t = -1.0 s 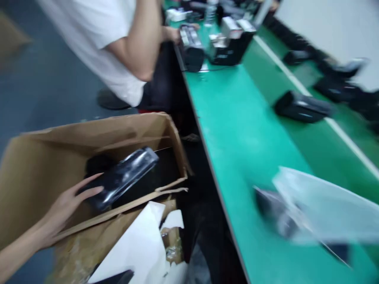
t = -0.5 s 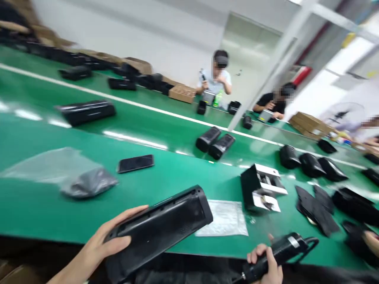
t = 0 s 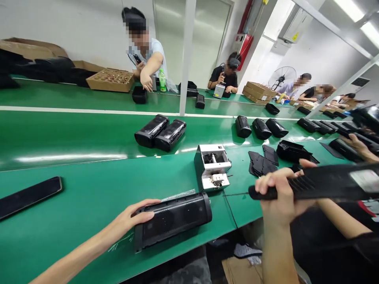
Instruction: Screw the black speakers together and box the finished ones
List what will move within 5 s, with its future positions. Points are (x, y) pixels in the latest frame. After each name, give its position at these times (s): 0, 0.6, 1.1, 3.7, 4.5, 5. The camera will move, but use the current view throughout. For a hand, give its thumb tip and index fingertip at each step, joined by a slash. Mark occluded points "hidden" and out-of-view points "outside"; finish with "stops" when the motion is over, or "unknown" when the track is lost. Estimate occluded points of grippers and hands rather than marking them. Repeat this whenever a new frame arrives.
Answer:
black oblong speaker: (173, 221) (173, 212) (170, 220) (173, 220) stops
black electric screwdriver: (238, 194) (261, 143) (240, 152) (194, 164) hidden hidden
left hand: (154, 209)/(161, 202) (185, 227)/(184, 195) (184, 239)/(190, 200) (186, 230)/(191, 217) stops

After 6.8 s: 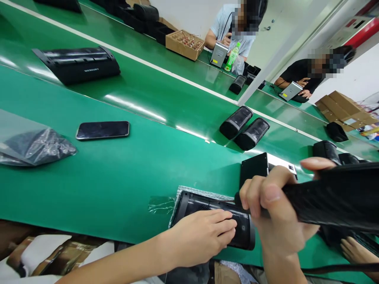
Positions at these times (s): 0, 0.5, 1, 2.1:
black electric screwdriver: (323, 197) outside outside hidden

